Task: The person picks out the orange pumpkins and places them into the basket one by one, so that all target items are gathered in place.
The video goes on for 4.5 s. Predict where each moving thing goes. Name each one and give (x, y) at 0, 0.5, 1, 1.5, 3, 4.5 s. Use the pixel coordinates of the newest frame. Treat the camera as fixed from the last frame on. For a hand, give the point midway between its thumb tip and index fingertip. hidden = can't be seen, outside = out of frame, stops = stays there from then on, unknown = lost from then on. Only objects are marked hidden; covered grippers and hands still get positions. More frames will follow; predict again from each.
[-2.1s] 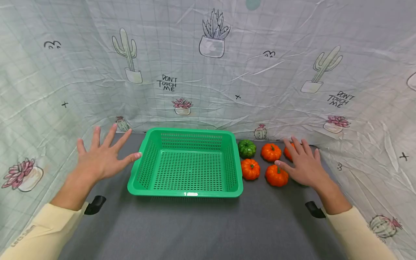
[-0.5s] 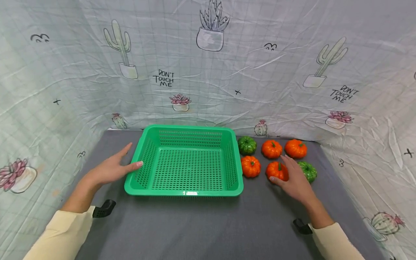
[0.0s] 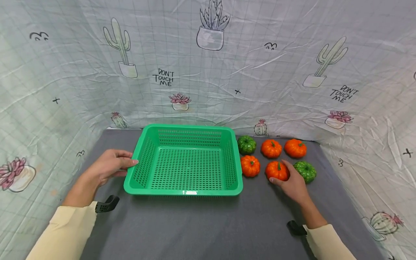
orange toy pumpkin: (277, 171) (277, 171) (275, 169) (273, 165) (250, 152) (218, 147)
right hand: (276, 169) (276, 170) (275, 168) (271, 163) (248, 150) (217, 145)

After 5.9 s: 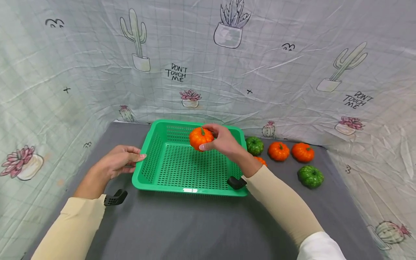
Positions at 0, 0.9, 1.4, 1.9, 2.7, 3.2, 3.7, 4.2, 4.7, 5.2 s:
orange toy pumpkin: (202, 139) (189, 137) (185, 139) (182, 140) (180, 147) (181, 149) stops
right hand: (199, 137) (186, 136) (183, 138) (181, 140) (180, 145) (180, 147) (192, 138) (210, 134) (224, 137) (239, 136)

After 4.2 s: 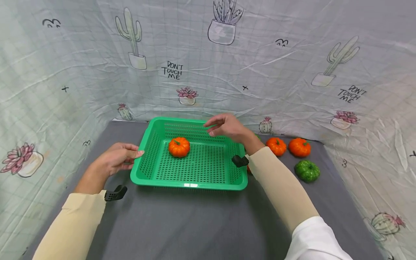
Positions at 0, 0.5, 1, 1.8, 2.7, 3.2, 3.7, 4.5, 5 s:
orange toy pumpkin: (250, 168) (250, 168) (250, 168) (250, 168) (254, 162) (254, 163) (256, 162) (260, 161) (258, 159)
right hand: (207, 131) (220, 133) (235, 132) (254, 144) (254, 161) (255, 163) (257, 162) (262, 162) (261, 159)

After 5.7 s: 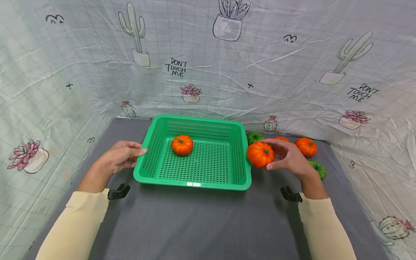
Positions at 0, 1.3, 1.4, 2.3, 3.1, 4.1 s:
orange toy pumpkin: (260, 155) (239, 147) (237, 147) (227, 144) (222, 141) (215, 141)
right hand: (263, 154) (240, 147) (239, 147) (229, 144) (223, 141) (215, 141)

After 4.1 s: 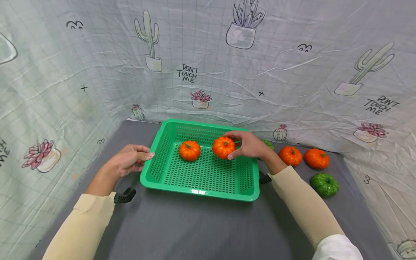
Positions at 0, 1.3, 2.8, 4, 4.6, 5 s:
right hand: (224, 147) (220, 149) (219, 154) (229, 142) (266, 135) (284, 140)

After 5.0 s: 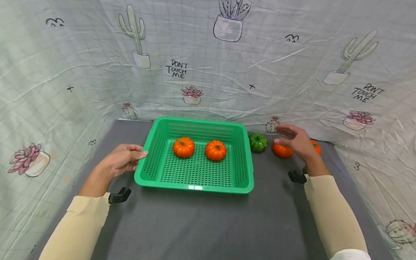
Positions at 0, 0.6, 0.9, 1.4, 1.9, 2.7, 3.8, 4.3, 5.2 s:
orange toy pumpkin: (283, 148) (283, 148) (282, 147) (283, 147) (283, 144) (275, 139) (250, 137) (238, 137) (216, 143)
right hand: (276, 133) (286, 138) (284, 140) (283, 142) (283, 140) (273, 135) (248, 134) (234, 135) (213, 143)

